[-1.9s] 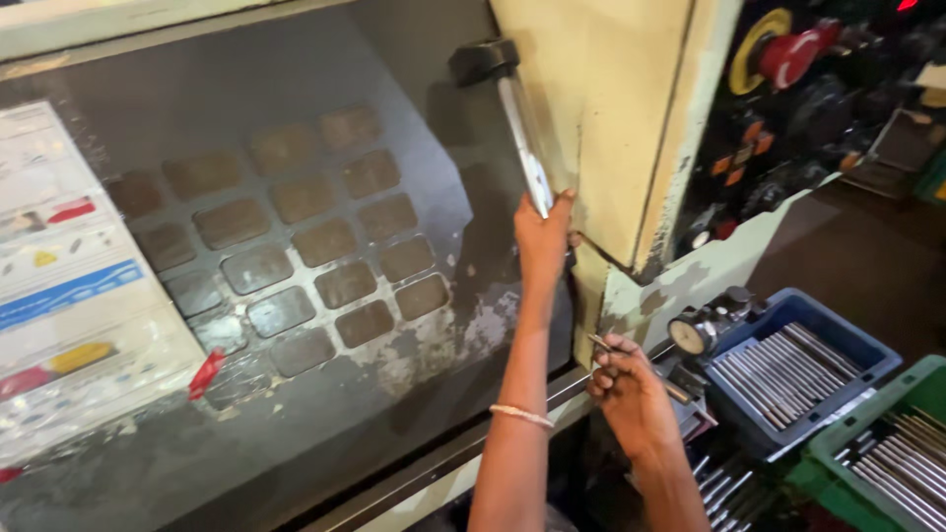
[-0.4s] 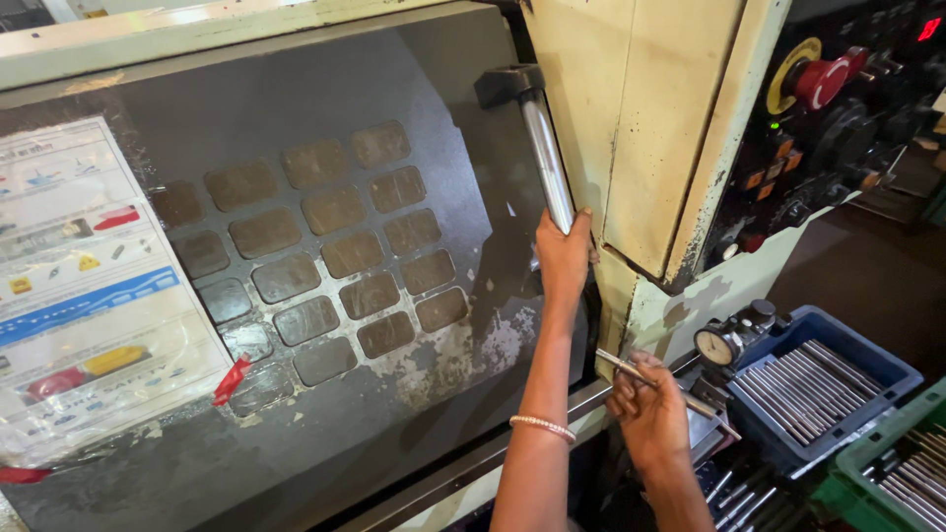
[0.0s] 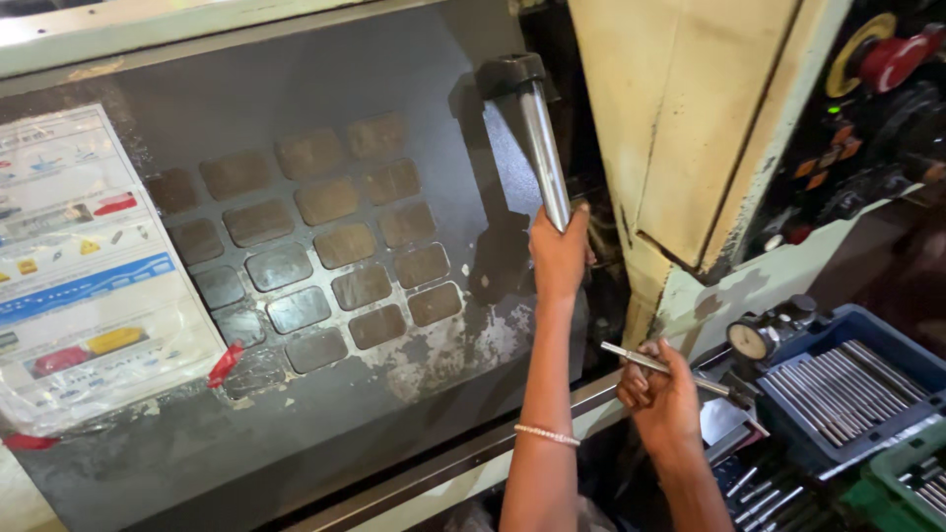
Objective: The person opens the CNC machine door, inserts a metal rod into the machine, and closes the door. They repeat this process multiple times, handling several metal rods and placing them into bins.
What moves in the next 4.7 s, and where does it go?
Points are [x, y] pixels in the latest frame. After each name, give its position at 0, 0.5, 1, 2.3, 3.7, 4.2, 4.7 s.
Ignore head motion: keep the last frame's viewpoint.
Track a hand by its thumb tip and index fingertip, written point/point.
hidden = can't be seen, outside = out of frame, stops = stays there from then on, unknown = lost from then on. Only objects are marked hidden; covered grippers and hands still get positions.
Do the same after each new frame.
grey sliding machine door: [343, 244] [163, 303] outside outside outside outside [2, 301]
shiny metal rod: [665, 369] [593, 379] [465, 375] [346, 238] [312, 250] [319, 247] [325, 247]
shiny metal rod: hidden hidden [268, 288] [330, 258] [321, 256] [329, 251] [336, 245]
left hand: [584, 205]/[576, 215] [424, 265]/[417, 278] [207, 306]/[191, 326] [161, 225]/[141, 245] [155, 223]/[137, 240] [167, 218]/[141, 233] [178, 218]/[152, 232]
right hand: [667, 342]/[648, 354] [589, 353]/[574, 368] [469, 343]/[450, 366] [348, 207]/[335, 232] [315, 244]/[320, 241] [321, 244]/[326, 242] [329, 243]/[333, 239]

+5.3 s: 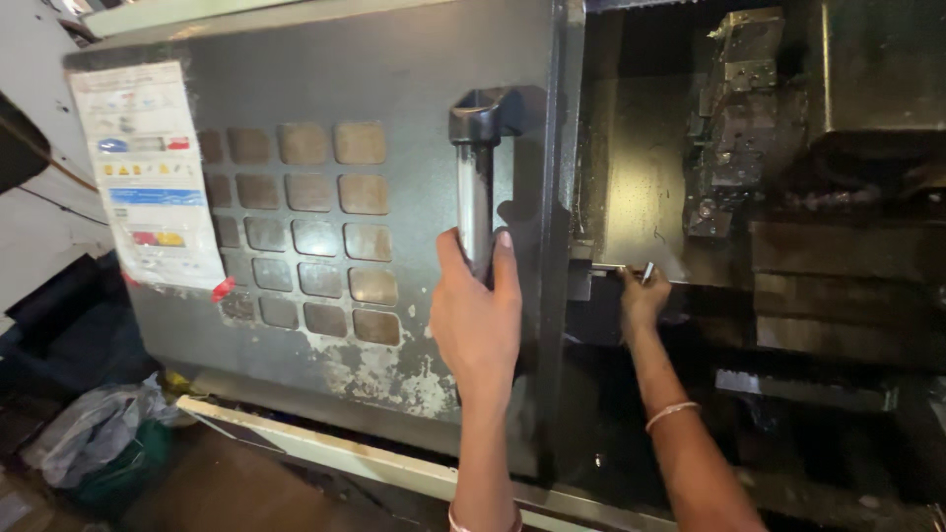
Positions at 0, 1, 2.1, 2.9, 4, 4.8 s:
grey sliding machine door: [313, 238] [304, 263] [617, 360] outside outside outside
shiny metal rod: [615, 267] [617, 289] hidden hidden hidden hidden
shiny metal rod: [643, 284] [636, 390] outside hidden outside outside
left hand: [501, 239]/[467, 238] [530, 337]/[507, 292] outside outside outside outside
right hand: [619, 259]/[629, 257] [634, 327]/[635, 334] outside unknown

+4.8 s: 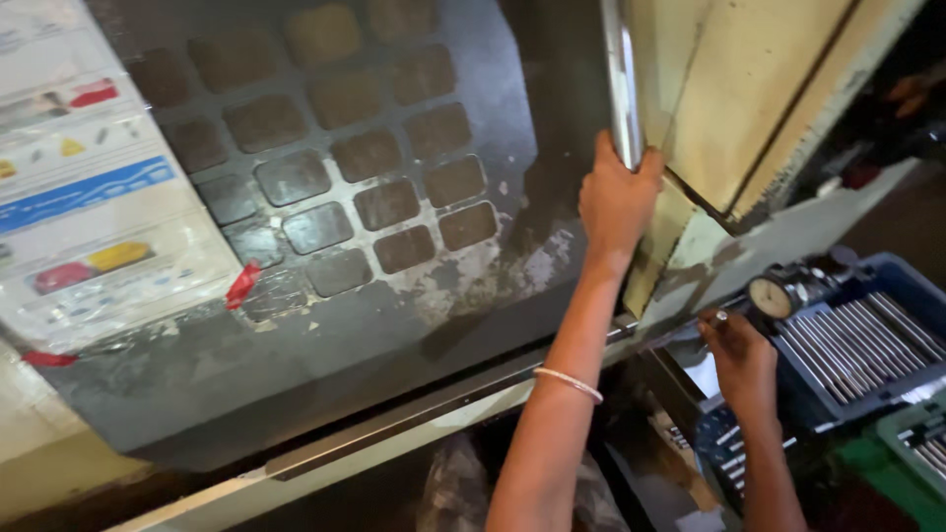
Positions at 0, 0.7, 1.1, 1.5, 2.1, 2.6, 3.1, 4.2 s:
shiny metal rod: [720, 321] [724, 351] [727, 358] [738, 346] [737, 344] [742, 329] [740, 326] [755, 331]
right hand: [700, 326]/[702, 315] [698, 358]/[707, 349] [703, 365]/[712, 359] [712, 355]/[721, 353] [712, 353]/[720, 350] [718, 337]/[728, 336] [718, 332]/[727, 334] [742, 322]/[760, 327]

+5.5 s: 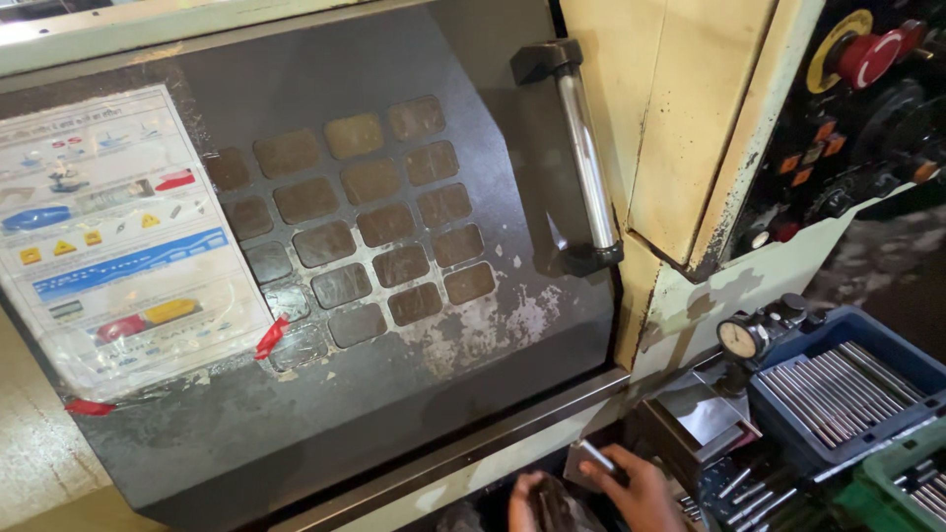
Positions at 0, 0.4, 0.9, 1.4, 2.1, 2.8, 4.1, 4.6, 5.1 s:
shiny metal rod: [605, 463] [583, 473] [562, 476] [556, 434] [535, 430] [501, 466] [538, 495] [550, 509] [560, 521]
flat metal snap gauge: [582, 468] [574, 487] [549, 492] [534, 461] [494, 459] [491, 468] [525, 482] [534, 502] [489, 506]
flat metal snap gauge: [550, 505] [558, 524] [520, 519] [516, 526] [490, 530] outside hidden hidden hidden
left hand: [534, 459]/[547, 467] [540, 465]/[558, 481] [523, 465]/[545, 480] [500, 455]/[533, 466] [474, 449]/[503, 470] [468, 452]/[498, 470] [520, 463]/[534, 481] [509, 463]/[534, 481] [462, 462]/[484, 487]
right hand: [587, 472]/[595, 470] [578, 476]/[585, 462] [549, 489]/[561, 482] [537, 454]/[540, 454] [534, 446]/[524, 422] [516, 475]/[505, 456] [532, 516]/[533, 500] [533, 513]/[542, 492] [530, 513]/[533, 495]

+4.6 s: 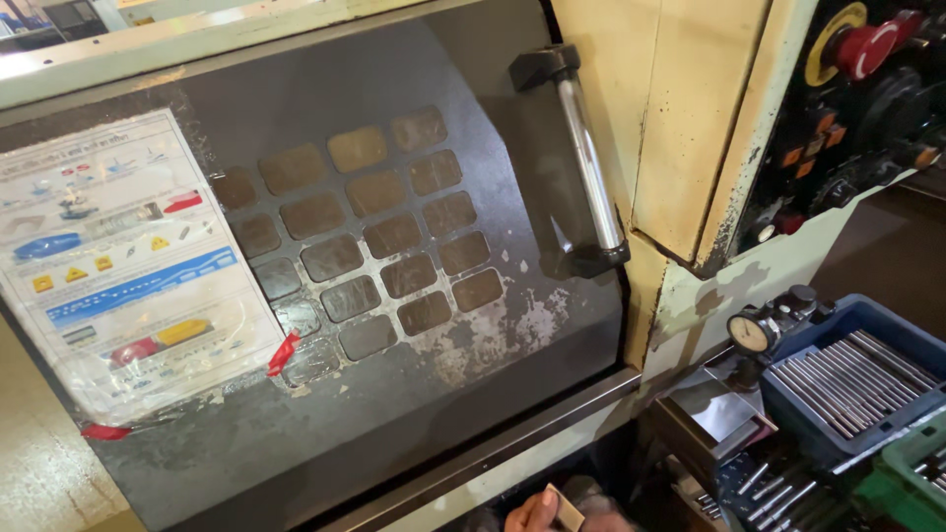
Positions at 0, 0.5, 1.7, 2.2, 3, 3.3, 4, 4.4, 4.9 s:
shiny metal rod: [579, 514] [590, 526] [625, 486] [611, 492] [584, 481] [586, 502] [582, 514] [578, 520] outside
flat metal snap gauge: [563, 508] [517, 515] [502, 501] hidden hidden hidden hidden hidden hidden
flat metal snap gauge: hidden hidden [591, 510] [589, 526] [569, 512] [567, 512] [567, 522] stops
left hand: [535, 469]/[562, 487] [487, 471]/[512, 495] [502, 486]/[505, 471] [528, 479]/[546, 518] [538, 495]/[569, 513] [542, 493]/[568, 514] [549, 492]/[562, 516] [540, 489]/[556, 512] [549, 503]/[566, 521]
right hand: [562, 519]/[569, 497] [559, 519]/[561, 501] [603, 486]/[605, 486] [593, 499]/[607, 512] [603, 459]/[592, 477] [600, 500]/[591, 493] [606, 517]/[590, 522] [599, 528]/outside outside/[575, 531]

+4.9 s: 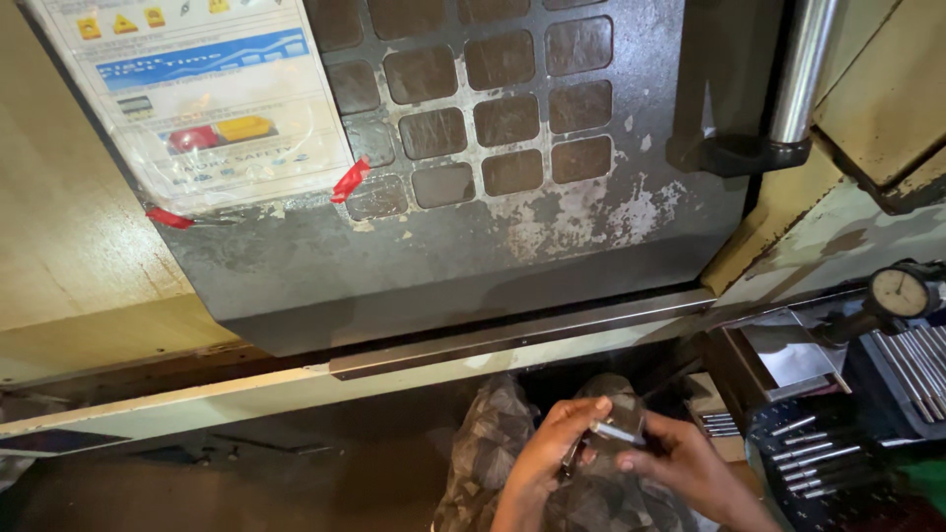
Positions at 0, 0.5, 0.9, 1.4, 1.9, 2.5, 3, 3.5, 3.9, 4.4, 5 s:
shiny metal rod: [628, 437] [702, 402] [617, 396] [602, 406] [789, 351] [898, 336] outside hidden hidden hidden hidden
flat metal snap gauge: [613, 423] [578, 412] [597, 430] hidden hidden hidden hidden hidden hidden hidden hidden
shiny metal rod: hidden hidden hidden hidden hidden hidden hidden hidden [857, 444] [838, 440] [832, 423]
left hand: [602, 400]/[614, 420] [565, 384]/[571, 404] [573, 392]/[591, 426] [581, 374]/[587, 368] [604, 388]/[602, 366] [602, 384]/[609, 379] [763, 411]/[771, 414] [826, 435]/[826, 414] [829, 430]/[823, 419] [855, 450]/[853, 423] [760, 383]/[773, 377]
right hand: [619, 458]/[612, 427] [664, 409]/[672, 421] [601, 411]/[613, 423] [585, 414]/[604, 389] [779, 365]/[787, 365] [882, 335]/[896, 334] outside outside [882, 422]/[854, 428] [835, 404]/[813, 395] [846, 400]/[801, 394]

